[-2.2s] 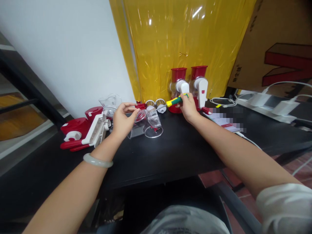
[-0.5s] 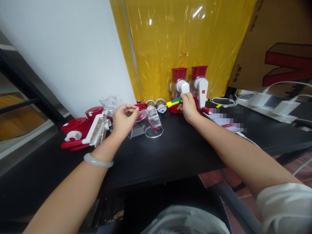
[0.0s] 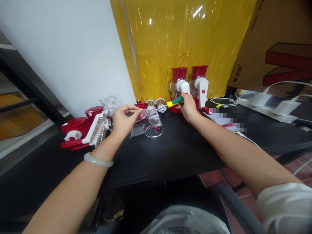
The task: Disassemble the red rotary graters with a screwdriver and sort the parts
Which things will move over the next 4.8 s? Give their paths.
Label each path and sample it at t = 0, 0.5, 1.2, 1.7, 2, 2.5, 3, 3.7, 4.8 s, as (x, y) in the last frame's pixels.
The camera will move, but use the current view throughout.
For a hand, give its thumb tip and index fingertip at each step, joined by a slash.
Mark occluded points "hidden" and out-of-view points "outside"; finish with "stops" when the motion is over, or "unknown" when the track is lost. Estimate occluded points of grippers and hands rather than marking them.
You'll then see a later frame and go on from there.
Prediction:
left hand: (142, 110)/(140, 110) (137, 108)/(139, 107) (136, 111)/(139, 107) (140, 110)/(140, 107) (142, 110)/(143, 108) (141, 110)/(142, 110) (140, 110)/(142, 110) (138, 109)/(140, 109) (135, 107)/(131, 103)

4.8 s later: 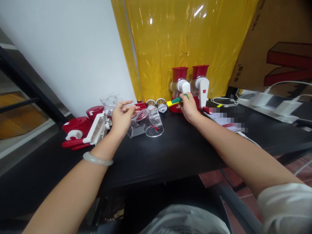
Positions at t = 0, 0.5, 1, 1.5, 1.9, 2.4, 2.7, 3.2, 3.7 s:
left hand: (135, 106)/(132, 103) (139, 109)/(133, 103) (139, 111)/(133, 104) (140, 107)/(135, 105) (137, 107)/(134, 107) (140, 108)/(135, 107) (141, 108)/(136, 108) (136, 106)/(139, 110) (129, 105)/(134, 105)

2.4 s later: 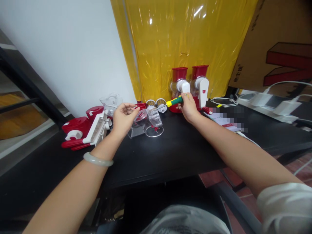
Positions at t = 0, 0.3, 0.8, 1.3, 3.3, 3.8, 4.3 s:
left hand: (140, 108)/(135, 107) (141, 108)/(136, 108) (136, 106)/(139, 110) (129, 105)/(134, 105) (151, 122)/(141, 113) stops

